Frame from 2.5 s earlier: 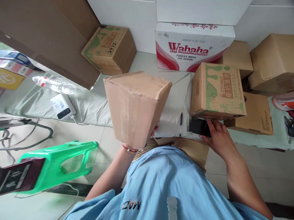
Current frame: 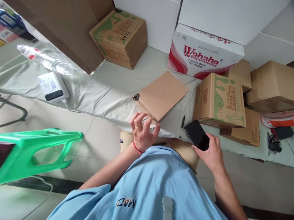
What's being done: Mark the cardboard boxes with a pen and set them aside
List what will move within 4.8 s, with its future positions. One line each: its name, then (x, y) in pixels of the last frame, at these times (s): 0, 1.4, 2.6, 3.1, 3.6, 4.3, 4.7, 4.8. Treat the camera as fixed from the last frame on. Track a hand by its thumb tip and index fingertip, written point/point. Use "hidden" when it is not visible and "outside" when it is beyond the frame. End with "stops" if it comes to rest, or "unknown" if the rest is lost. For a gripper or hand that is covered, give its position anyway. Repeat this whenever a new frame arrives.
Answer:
black smartphone: (197, 135) (188, 130) (173, 123) stops
white and black pen: (182, 126) (178, 132) (185, 105) (154, 94) (157, 90) (157, 92) (206, 129) (209, 146)
left hand: (160, 124)/(156, 120) (169, 138)/(168, 143) (162, 127)/(163, 119) (159, 121)/(161, 114) stops
right hand: (194, 143)/(205, 133) (187, 137)/(194, 126) (169, 100)/(169, 105) (146, 94)/(146, 97) (148, 90)/(148, 93) (148, 92)/(148, 94) (197, 137)/(197, 128) (208, 150)/(208, 140)

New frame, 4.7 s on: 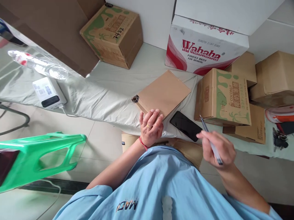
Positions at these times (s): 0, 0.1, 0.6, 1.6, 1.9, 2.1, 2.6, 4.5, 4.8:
plain brown cardboard box: (162, 96) (162, 96) (162, 96) (162, 96) (162, 96) (162, 96) (162, 96) hidden (155, 97)
black smartphone: (186, 126) (186, 126) (186, 126) (186, 129) (184, 117) (152, 114) (159, 111) (197, 131) (206, 132)
white and black pen: (210, 140) (214, 154) (215, 135) (216, 131) stops
right hand: (200, 139)/(200, 131) (212, 151)/(212, 142) (220, 140)/(219, 141) (187, 143)/(193, 125) (182, 138)/(194, 114) (157, 132)/(167, 107) (160, 130)/(174, 107) (202, 136)/(203, 127) (179, 97)/(177, 96)

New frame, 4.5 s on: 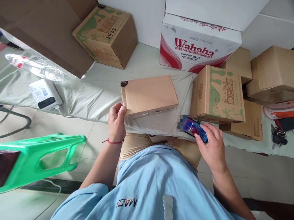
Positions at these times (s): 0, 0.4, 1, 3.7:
plain brown cardboard box: hidden (147, 97) (203, 122) (284, 116)
green coconut-print box marked 2422: (106, 36) (106, 36) (106, 36) (116, 54)
black smartphone: (194, 130) (201, 131) stops
right hand: (196, 134)/(197, 125) (170, 95)/(170, 94) (233, 144)/(225, 122) (137, 67)/(137, 59)

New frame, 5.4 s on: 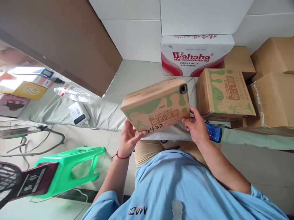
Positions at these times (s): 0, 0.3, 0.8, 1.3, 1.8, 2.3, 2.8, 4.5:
green coconut-print box marked 2422: (156, 107) (156, 108) (151, 107) (144, 106) (142, 105) (151, 102) (158, 101) (145, 114)
left hand: (146, 131)/(137, 118) (145, 127)/(136, 119) (141, 124)/(135, 119) (133, 125)/(131, 125) (120, 127)/(121, 126) (112, 124)/(117, 113) (157, 133)/(146, 112) (128, 133)/(121, 115)
right hand: (179, 120)/(184, 108) (176, 131)/(179, 118) (176, 138)/(178, 122) (173, 147)/(168, 134) (181, 131)/(182, 113) (185, 123)/(186, 108) (187, 117)/(195, 100) (179, 122)/(180, 124)

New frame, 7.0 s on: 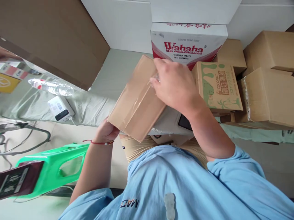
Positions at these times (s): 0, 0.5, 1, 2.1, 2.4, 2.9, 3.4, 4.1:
green coconut-print box marked 2422: (139, 99) (141, 92) (144, 108) stops
white and black pen: hidden (210, 120) (208, 120) (222, 101) (182, 78) (176, 80) (175, 79) (182, 79)
left hand: (124, 113)/(122, 114) (122, 112)/(117, 104) (123, 119)/(117, 109) (171, 119)/(172, 106) stops
right hand: (144, 80)/(150, 75) (171, 113)/(170, 92) (213, 124)/(209, 122) (206, 98)/(205, 98) (167, 78)/(170, 83) (166, 82)/(166, 83) (165, 81)/(165, 82) (172, 81)/(172, 83)

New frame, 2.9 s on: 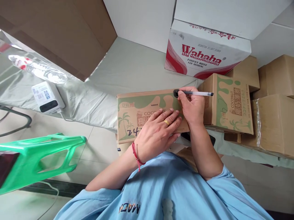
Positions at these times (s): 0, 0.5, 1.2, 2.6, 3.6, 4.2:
black smartphone: (202, 138) (202, 138) (202, 138) (202, 138) (199, 138) (222, 159)
white and black pen: (196, 94) (194, 93) (200, 93) (229, 155) hidden hidden
right hand: (179, 91)/(179, 92) (179, 90)/(179, 91) (186, 91)/(185, 93) (224, 158)/(234, 171) (197, 147)/(202, 131) (203, 166)/(213, 140)

